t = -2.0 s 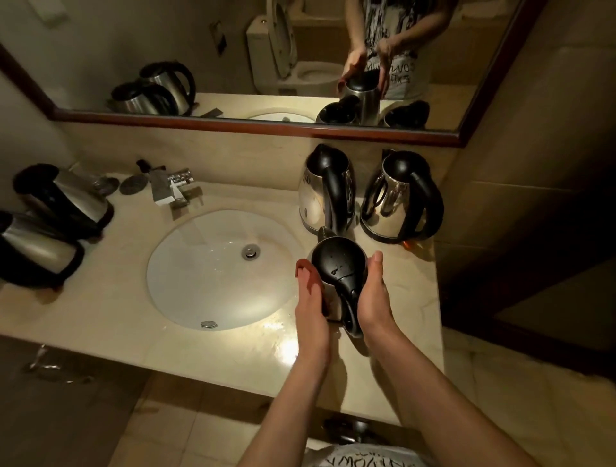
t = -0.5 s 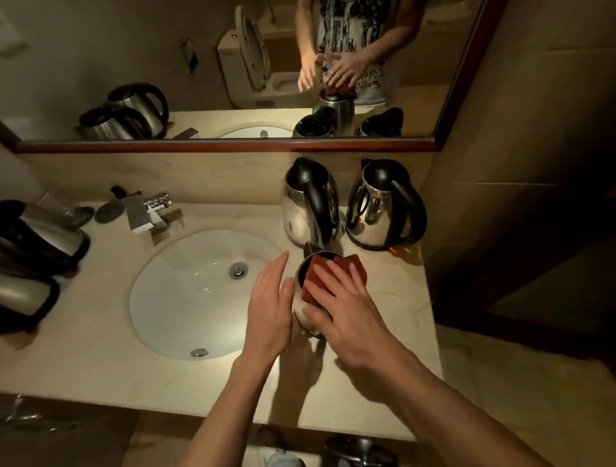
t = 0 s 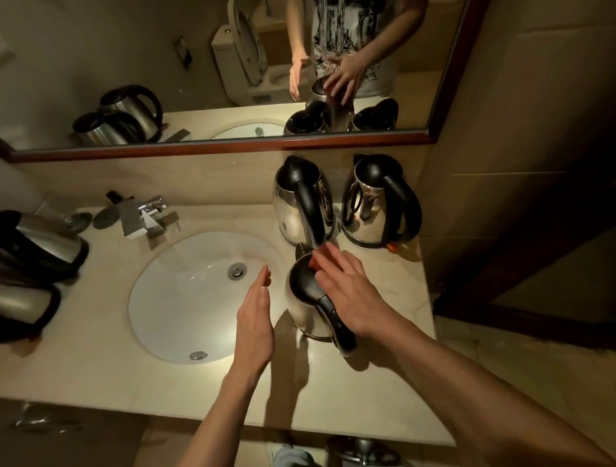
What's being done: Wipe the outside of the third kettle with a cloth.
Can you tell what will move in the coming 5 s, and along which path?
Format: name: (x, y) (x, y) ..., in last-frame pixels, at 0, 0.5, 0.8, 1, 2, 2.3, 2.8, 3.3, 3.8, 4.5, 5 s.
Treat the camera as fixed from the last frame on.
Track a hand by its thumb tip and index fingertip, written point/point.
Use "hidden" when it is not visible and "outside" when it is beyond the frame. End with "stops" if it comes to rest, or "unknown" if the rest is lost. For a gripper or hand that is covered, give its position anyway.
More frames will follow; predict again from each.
steel kettle with black lid and handle: (315, 297) (315, 297) (315, 289) (323, 294) (340, 307) (341, 301) (342, 298) (346, 299) (342, 310) (320, 334) (325, 335)
red cloth: (322, 256) (341, 315) (335, 285) (353, 329) (395, 324) (368, 291) (357, 281) (366, 274) (365, 314) (339, 329) (336, 354)
left hand: (263, 286)/(268, 264) (264, 265)/(278, 247) (295, 269)/(300, 248) (299, 265)/(310, 249) (347, 282)/(338, 248) (346, 278)/(338, 245) (348, 278)/(332, 244) (344, 275)/(334, 246) (329, 263)/(332, 247) (302, 268)/(315, 264) (297, 268)/(308, 248)
right hand: (314, 271)/(313, 248) (319, 371)/(329, 318) (311, 317)/(320, 278) (340, 348)/(351, 316) (430, 319)/(402, 311) (387, 281)/(358, 277) (377, 271)/(346, 263) (378, 288)/(362, 267) (364, 331)/(373, 304) (321, 362)/(337, 322) (320, 375)/(332, 340)

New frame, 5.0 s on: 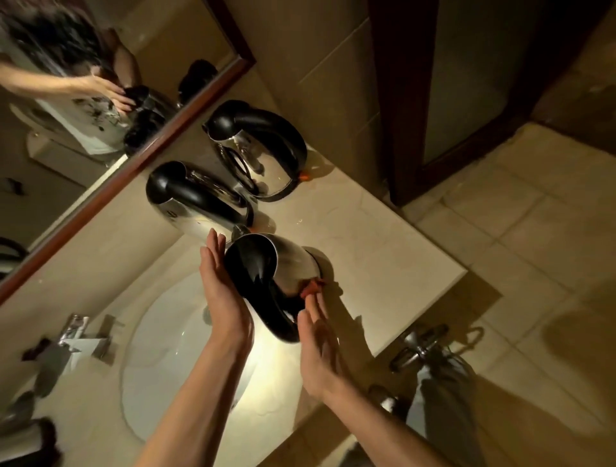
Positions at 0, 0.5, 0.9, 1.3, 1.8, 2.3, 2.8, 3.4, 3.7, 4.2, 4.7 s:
steel kettle with black lid and handle: (269, 274) (249, 284) (166, 385) (166, 385) (151, 385) (184, 343) (204, 327) (222, 302) (226, 303) (235, 297) (239, 289)
red cloth: (312, 288) (321, 282) (252, 285) (272, 303) (311, 342) (221, 352) (235, 324) (250, 309) (254, 308) (257, 277) (266, 283)
left hand: (205, 246)/(214, 226) (193, 253)/(204, 230) (244, 278)/(230, 242) (261, 312)/(253, 317) (303, 357)/(296, 370) (195, 355)/(206, 354) (202, 324)/(222, 321) (220, 318)/(243, 312) (229, 316)/(249, 308) (231, 281)/(261, 257) (237, 282)/(278, 269)
right hand: (301, 312)/(308, 283) (344, 263)/(316, 265) (275, 229)/(225, 261) (300, 237)/(269, 262) (237, 266)/(253, 244) (235, 307)/(254, 223) (277, 313)/(256, 225) (285, 296)/(259, 221) (283, 296)/(258, 218) (281, 295)/(257, 212) (280, 296)/(253, 211)

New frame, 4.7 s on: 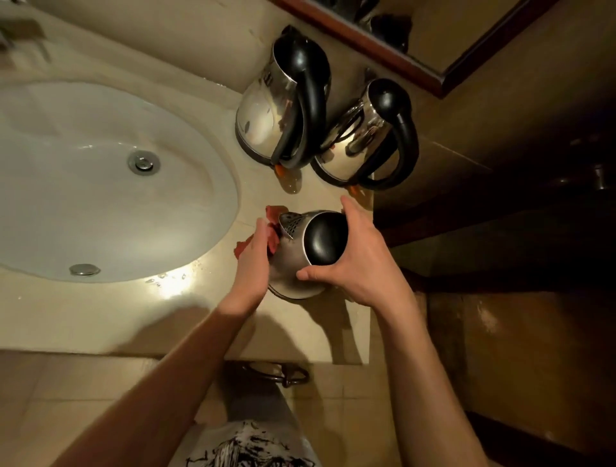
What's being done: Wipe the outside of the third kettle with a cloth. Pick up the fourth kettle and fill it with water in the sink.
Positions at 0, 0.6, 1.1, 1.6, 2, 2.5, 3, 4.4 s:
steel kettle with black lid and handle: (309, 253) (311, 254) (313, 257) (312, 254) (332, 222) (338, 201) (344, 214) (344, 214)
red cloth: (266, 233) (267, 249) (254, 313) (241, 313) stops
left hand: (266, 216)/(290, 237) (248, 232)/(280, 239) (258, 308)/(260, 303) (316, 249)/(304, 222) (335, 177)/(353, 190) (342, 147)/(355, 162) (310, 186)/(277, 108) unknown
right hand: (296, 274)/(344, 192) (300, 269)/(347, 191) (320, 251)/(355, 195) (334, 292)/(358, 232) (354, 256)/(386, 212) (365, 221)/(393, 188) (341, 196)/(398, 120) outside

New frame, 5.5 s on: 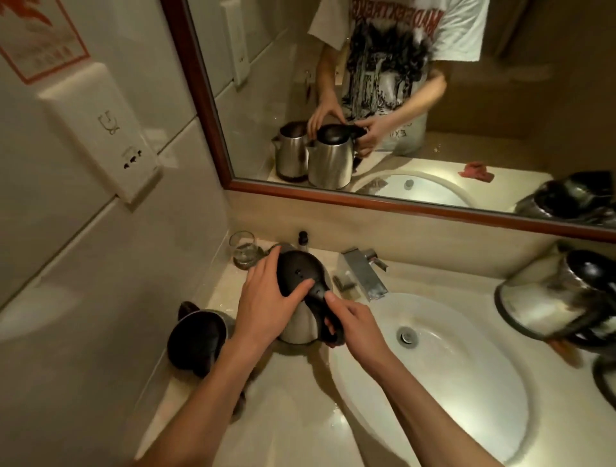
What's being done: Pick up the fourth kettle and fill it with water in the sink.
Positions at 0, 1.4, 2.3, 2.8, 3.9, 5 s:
steel kettle with black lid and handle: (303, 299) (409, 372) (379, 352) (385, 346) (380, 342) (380, 341)
left hand: (309, 277)/(275, 242) (448, 338)/(437, 302) (402, 262)/(392, 244) (384, 272)/(385, 265) (398, 256)/(382, 247) (398, 259)/(390, 256)
right hand: (326, 291)/(327, 327) (420, 375)/(428, 348) (391, 356)/(402, 335) (402, 356)/(404, 326) (395, 342)/(393, 314) (396, 340)/(394, 313)

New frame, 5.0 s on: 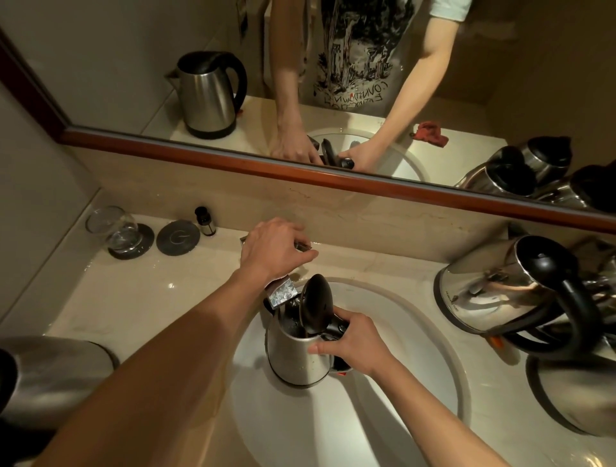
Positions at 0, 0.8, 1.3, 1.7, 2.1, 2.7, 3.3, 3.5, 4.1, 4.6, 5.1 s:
left hand: (318, 247)/(310, 242) (319, 245)/(306, 226) stops

